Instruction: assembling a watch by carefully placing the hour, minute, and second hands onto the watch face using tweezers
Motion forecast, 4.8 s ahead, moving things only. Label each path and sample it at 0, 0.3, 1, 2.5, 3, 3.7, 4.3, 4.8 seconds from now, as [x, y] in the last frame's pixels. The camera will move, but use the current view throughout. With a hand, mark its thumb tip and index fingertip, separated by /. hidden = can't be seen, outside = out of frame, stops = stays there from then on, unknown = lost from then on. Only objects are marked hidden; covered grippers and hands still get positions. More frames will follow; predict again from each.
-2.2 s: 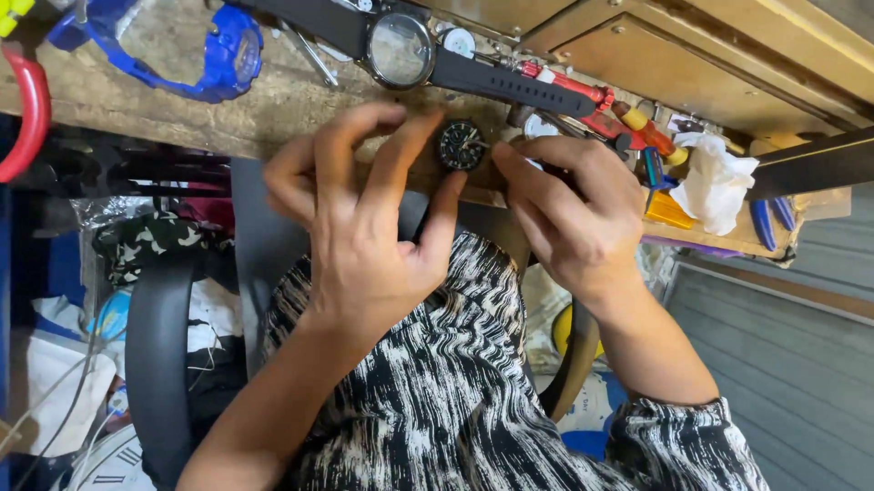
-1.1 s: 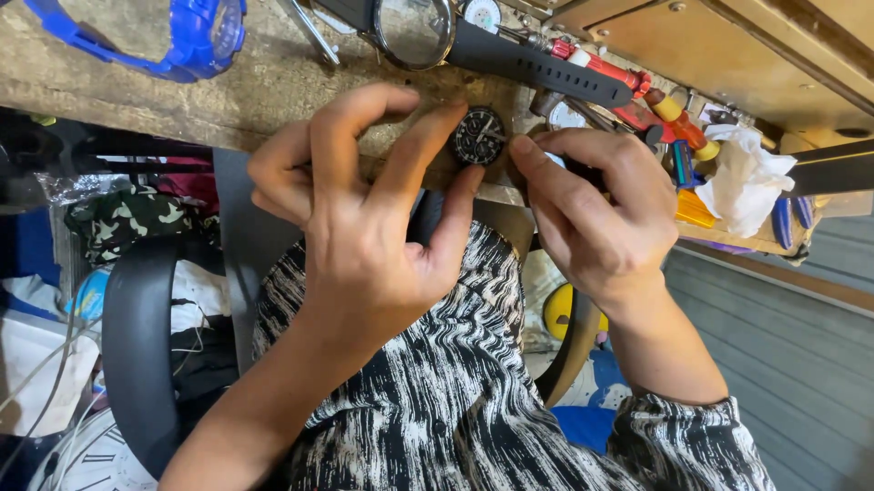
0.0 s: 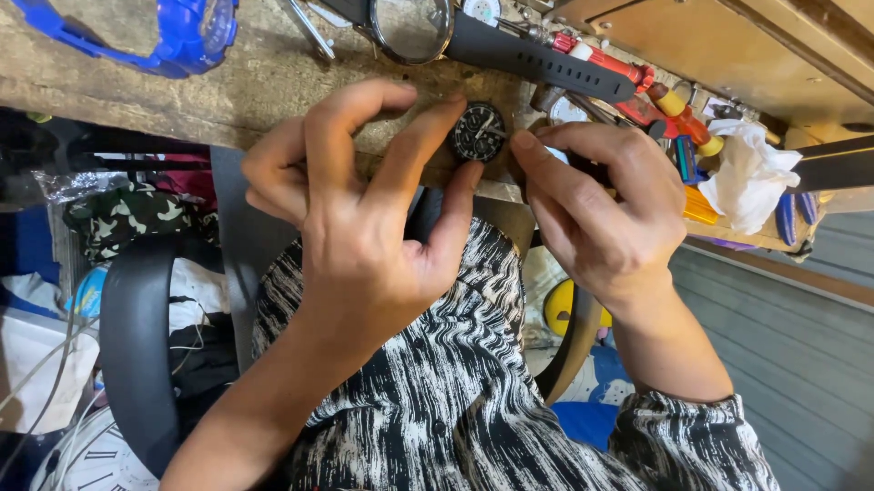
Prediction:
metal tweezers: [552, 153] [553, 151] [565, 140] hidden hidden hidden [615, 192] [600, 194]
left hand: [477, 151]/[465, 114] [474, 152]/[461, 114] [476, 152]/[462, 112] [476, 150]/[475, 114] [478, 150]/[476, 114] [482, 146]/[480, 114] [482, 150]/[486, 125] [487, 152]/[494, 111]
right hand: [525, 155]/[523, 140] [526, 151]/[524, 138] [562, 137]/[571, 124] [526, 168]/[511, 144] [525, 170]/[505, 146] [524, 167]/[503, 149] [578, 159]/[585, 138] [565, 180]/[581, 153]

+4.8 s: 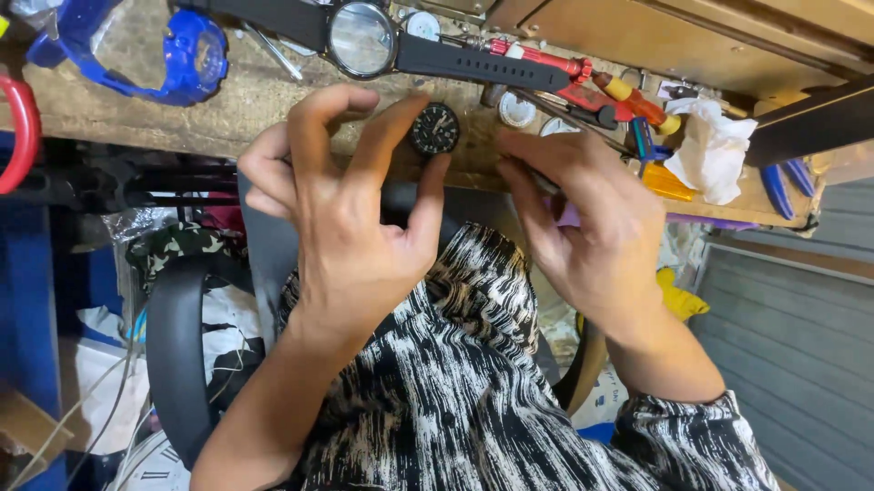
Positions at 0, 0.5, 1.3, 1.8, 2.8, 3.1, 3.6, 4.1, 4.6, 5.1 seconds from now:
metal tweezers: [538, 175] [490, 146] hidden hidden hidden hidden hidden hidden hidden [500, 139]
left hand: [434, 148]/[429, 111] [442, 155]/[421, 93] [417, 153]/[431, 106] [419, 153]/[432, 106] [421, 151]/[432, 104] [422, 149]/[433, 102] [416, 150]/[432, 107] [419, 154]/[430, 113] [419, 152]/[432, 111] [426, 150]/[431, 113]
right hand: [508, 167]/[513, 139] [494, 149]/[482, 130] [491, 157]/[461, 129] [497, 150]/[463, 126] [486, 149]/[454, 125] [489, 153]/[453, 130] [490, 141]/[451, 125] [498, 140]/[453, 130] [489, 136]/[462, 125] [492, 120]/[479, 115]

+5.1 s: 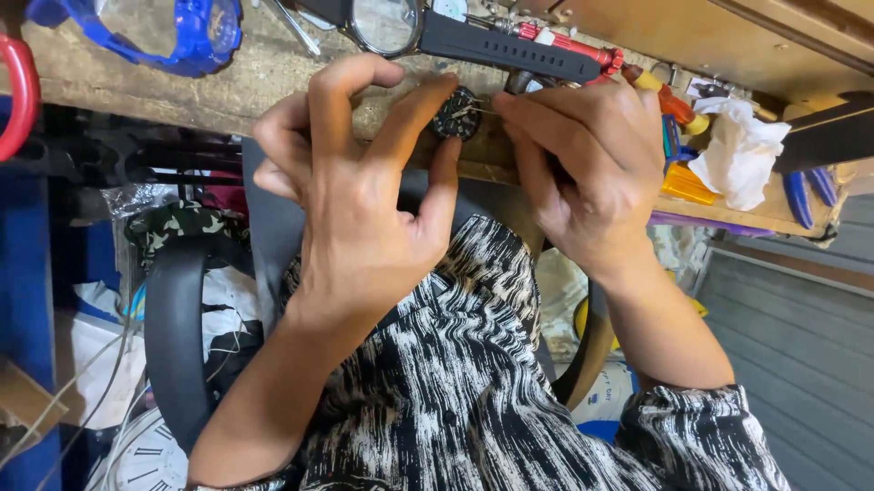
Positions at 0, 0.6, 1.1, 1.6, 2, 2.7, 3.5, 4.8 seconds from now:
black round watch dial: [456, 113] [453, 114] [459, 116] [461, 117] [464, 120] [462, 122] [481, 146] [508, 148]
metal tweezers: [526, 130] [658, 128] [651, 147] [650, 145] [637, 156] [639, 159] [618, 138] [695, 183]
white plastic spacer ring: hidden [592, 135] [592, 135] [592, 135] [592, 135] [592, 135] [639, 75] [636, 80]
left hand: [446, 137]/[455, 98] [465, 144]/[445, 92] [471, 145]/[447, 99] [477, 143]/[452, 101] [477, 143]/[451, 102] [478, 146]/[454, 99] [482, 182]/[462, 116] [490, 183]/[499, 122]
right hand: [518, 109]/[505, 103] [654, 119]/[650, 112] [597, 153]/[621, 112] [610, 148]/[623, 115] [600, 158]/[608, 142] [600, 163]/[603, 153] [608, 139]/[601, 112] [613, 171]/[659, 162]

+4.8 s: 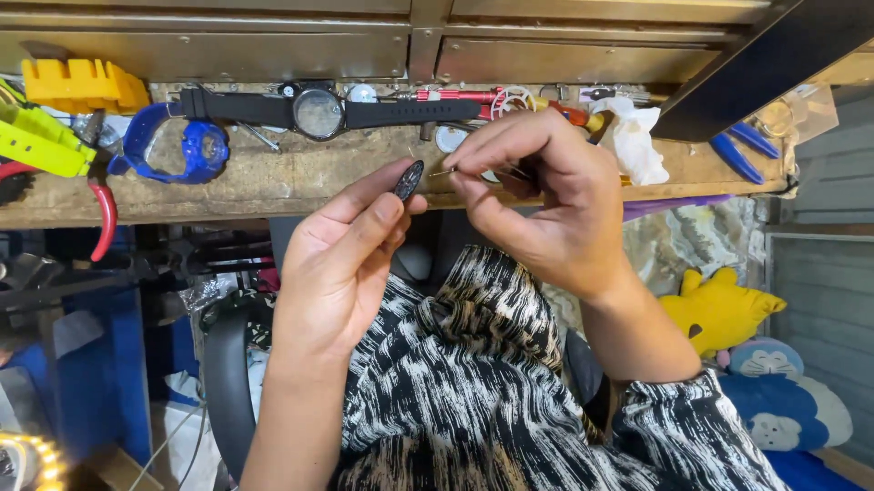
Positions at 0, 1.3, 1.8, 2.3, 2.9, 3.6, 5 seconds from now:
left hand: [393, 208]/[404, 165] [406, 217]/[413, 169] [407, 216]/[416, 169] [408, 216]/[417, 170] [421, 217]/[396, 156] [419, 214]/[396, 161] [413, 214]/[389, 159]
right hand: [456, 178]/[474, 163] [458, 186]/[476, 175] [464, 187]/[479, 175] [462, 186]/[476, 175] [460, 181]/[456, 165] [467, 182]/[463, 175] [453, 188]/[458, 174]

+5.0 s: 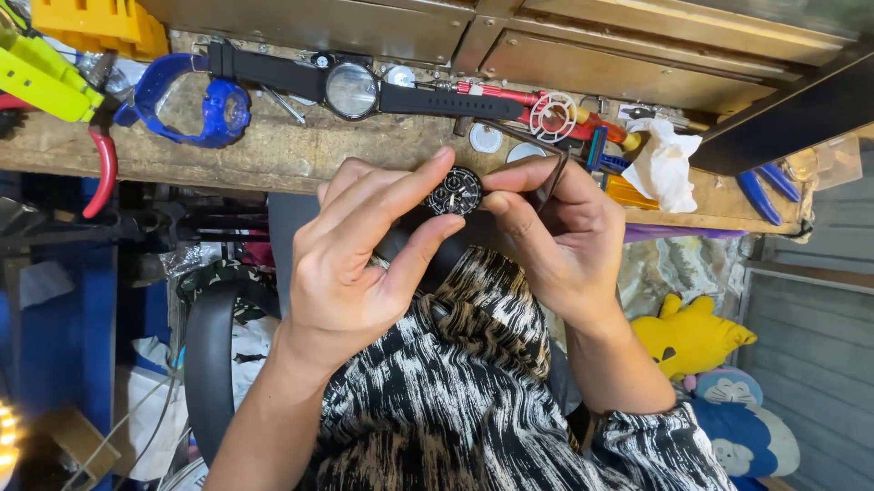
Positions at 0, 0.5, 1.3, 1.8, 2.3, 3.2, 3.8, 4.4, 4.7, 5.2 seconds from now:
black round watch dial: [455, 192] [424, 146] [422, 148] [423, 145] [424, 148] [421, 145] [418, 144] [421, 140] [422, 138] [425, 130]
metal tweezers: [550, 184] [492, 142] [484, 152] [481, 148] [476, 154] [487, 141] [479, 145] [498, 135] [497, 135] [488, 132]
left hand: [458, 220]/[446, 159] [425, 172]/[415, 115] [422, 176]/[415, 116] [421, 177]/[416, 113] [420, 177]/[417, 116] [427, 179]/[414, 111] [421, 175]/[413, 113] [424, 172]/[410, 108] [427, 171]/[411, 106] [417, 164]/[413, 96]
right hand: [494, 195]/[499, 181] [461, 152]/[459, 129] [458, 158]/[459, 151] [457, 160]/[461, 152] [459, 160]/[469, 160] [454, 160]/[462, 144] [453, 161]/[457, 148] [454, 160]/[460, 141] [457, 156]/[472, 134] [452, 148]/[462, 135]

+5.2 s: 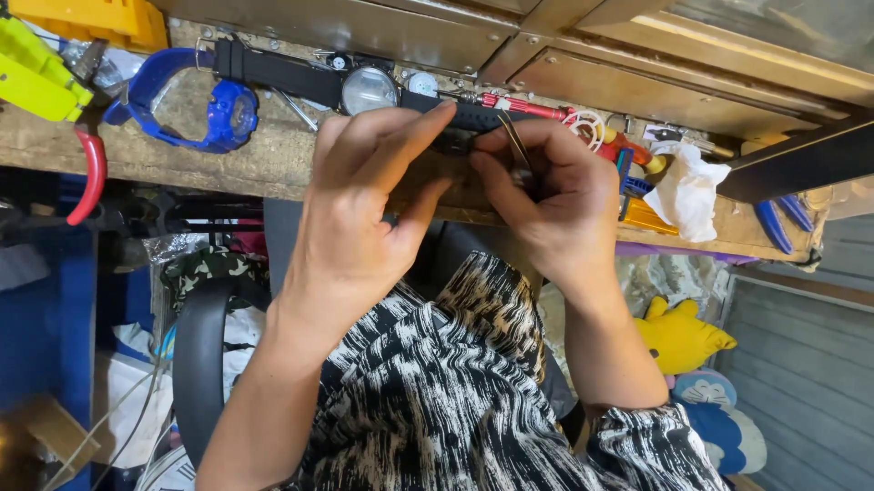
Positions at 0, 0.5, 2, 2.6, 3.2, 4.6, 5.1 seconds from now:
black round watch dial: [452, 142] [467, 148] [469, 152] [454, 149] [460, 153] stops
metal tweezers: [518, 147] [550, 144] hidden [745, 256] [753, 257] [728, 249] [600, 198]
left hand: [440, 177]/[446, 110] [472, 181]/[463, 111] [470, 170]/[471, 111] [462, 171]/[449, 105] [466, 174]/[454, 109] [468, 183]/[458, 114] [465, 183]/[462, 113]
right hand: [478, 161]/[490, 148] [501, 153]/[506, 149] [578, 164]/[571, 143] [772, 236]/[814, 193] [778, 240]/[837, 196] [759, 226]/[827, 195] [547, 174]/[542, 141]

